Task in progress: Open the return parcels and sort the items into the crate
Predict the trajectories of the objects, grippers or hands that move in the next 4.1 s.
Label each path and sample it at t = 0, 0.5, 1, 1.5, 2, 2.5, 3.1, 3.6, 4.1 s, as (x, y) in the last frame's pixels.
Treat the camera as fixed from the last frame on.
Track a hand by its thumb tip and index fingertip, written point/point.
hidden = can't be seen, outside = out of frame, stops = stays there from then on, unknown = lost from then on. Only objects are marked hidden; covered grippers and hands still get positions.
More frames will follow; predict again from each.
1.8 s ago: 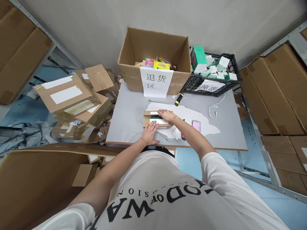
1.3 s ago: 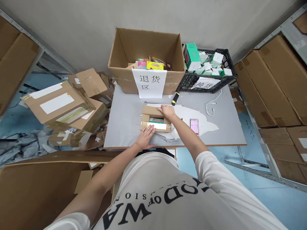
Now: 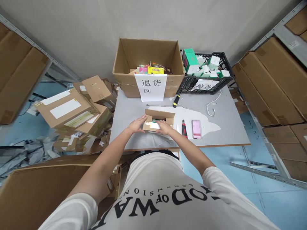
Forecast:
crumpled white paper: hidden (164, 126) (164, 126) (164, 126) (164, 126) (164, 126) (164, 126) (163, 127) (136, 117)
left hand: (144, 133)/(147, 117) (145, 130)/(147, 116) (144, 130)/(147, 117) (155, 125)/(158, 123) (156, 126)/(155, 128) (156, 130)/(148, 118) (154, 137)/(144, 117) (158, 129)/(159, 122) (136, 118)/(134, 114)
right hand: (156, 132)/(155, 123) (160, 132)/(156, 130) (162, 140)/(156, 133) (165, 126)/(161, 124) (162, 123)/(162, 124) (166, 129)/(172, 117) (168, 132)/(174, 116) (166, 126)/(164, 126) (159, 120)/(156, 116)

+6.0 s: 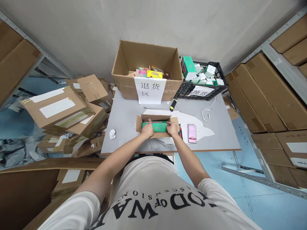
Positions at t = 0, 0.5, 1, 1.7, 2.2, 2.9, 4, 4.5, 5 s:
small cardboard shipping box: (157, 127) (153, 128) (152, 127) (149, 124) (151, 113) stops
green and white product box: (156, 127) (152, 126) (153, 124) (150, 117) (148, 108) (157, 128) (158, 134) stops
left hand: (154, 131)/(150, 120) (158, 133)/(161, 123) (157, 130)/(160, 120) (151, 124)/(149, 112) (148, 116)/(144, 103) (156, 134)/(153, 121) (158, 139)/(154, 123) (157, 138)/(155, 125) (157, 139)/(152, 123)
right hand: (168, 127)/(165, 123) (165, 127)/(166, 122) (168, 124)/(168, 122) (159, 134)/(162, 124) (159, 121)/(161, 116) (167, 125)/(169, 114) (161, 136)/(159, 129) (163, 129)/(161, 127) (161, 122)/(163, 120)

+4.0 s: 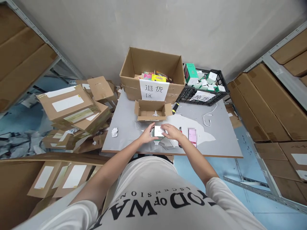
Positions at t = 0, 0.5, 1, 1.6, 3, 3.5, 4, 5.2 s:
pink thermos bottle: hidden hidden hidden hidden (158, 131) (158, 131) (159, 130) (167, 123)
left hand: (158, 139)/(155, 123) (157, 138)/(156, 125) (157, 138)/(153, 123) (162, 133)/(158, 127) (160, 137)/(157, 123) (160, 141)/(157, 124) (162, 139)/(157, 124) (163, 139)/(158, 122)
right hand: (162, 136)/(159, 129) (164, 129)/(161, 128) (162, 123)/(164, 121) (163, 131)/(161, 131) (164, 130)/(160, 128) (163, 132)/(159, 131) (166, 132)/(159, 129) (178, 116)/(172, 111)

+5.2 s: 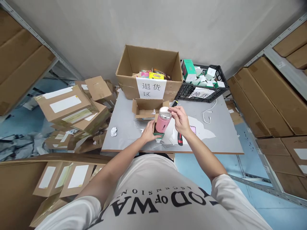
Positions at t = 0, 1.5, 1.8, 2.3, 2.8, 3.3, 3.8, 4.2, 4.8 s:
green and white product box: (158, 133) (157, 122) (157, 122) (157, 122) (157, 122) (157, 122) (157, 122) (158, 127) (158, 131)
pink thermos bottle: (163, 121) (167, 131) (166, 135) (165, 129) (165, 132) (164, 130) (170, 120) (165, 113) (162, 121)
left hand: (161, 137)/(156, 120) (162, 142)/(167, 131) (160, 142)/(169, 138) (163, 144)/(161, 132) (156, 138)/(164, 137) (162, 143)/(161, 132) (154, 132)/(156, 129) (158, 131)/(149, 114) (161, 133)/(155, 115)
right hand: (174, 113)/(168, 109) (177, 116)/(169, 115) (177, 117)/(169, 114) (175, 114)/(174, 111) (177, 117)/(173, 111) (175, 116)/(173, 109) (183, 111)/(183, 103) (171, 113)/(175, 103) (163, 123)/(165, 114)

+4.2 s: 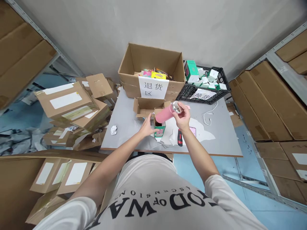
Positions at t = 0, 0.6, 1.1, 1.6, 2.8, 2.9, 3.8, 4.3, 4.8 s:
pink thermos bottle: (167, 113) (163, 121) (161, 125) (159, 128) hidden hidden hidden hidden hidden
left hand: (159, 131)/(151, 114) (161, 133)/(156, 115) (162, 135)/(156, 116) (162, 136)/(155, 117) (158, 135)/(159, 128) (158, 135)/(157, 127) (158, 135)/(157, 126) (157, 136)/(156, 126) (146, 140)/(144, 131)
right hand: (173, 114)/(178, 103) (164, 124)/(167, 114) (159, 131)/(160, 123) (158, 133)/(161, 122) (162, 126)/(162, 122) (162, 129)/(162, 128) (160, 135)/(159, 131) stops

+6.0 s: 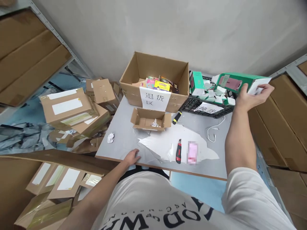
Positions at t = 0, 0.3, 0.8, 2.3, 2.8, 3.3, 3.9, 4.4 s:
small cardboard shipping box: (151, 120) (151, 120) (151, 120) (139, 122) (75, 139) (64, 131) (66, 143) (66, 143)
green and white product box: (208, 93) (222, 79) (217, 85) (213, 89) hidden hidden hidden hidden
left hand: (140, 157)/(140, 152) (140, 159)/(140, 155) (144, 151)/(144, 146) (128, 134)/(123, 124) (67, 159)/(62, 150) (57, 180)/(50, 173) outside outside

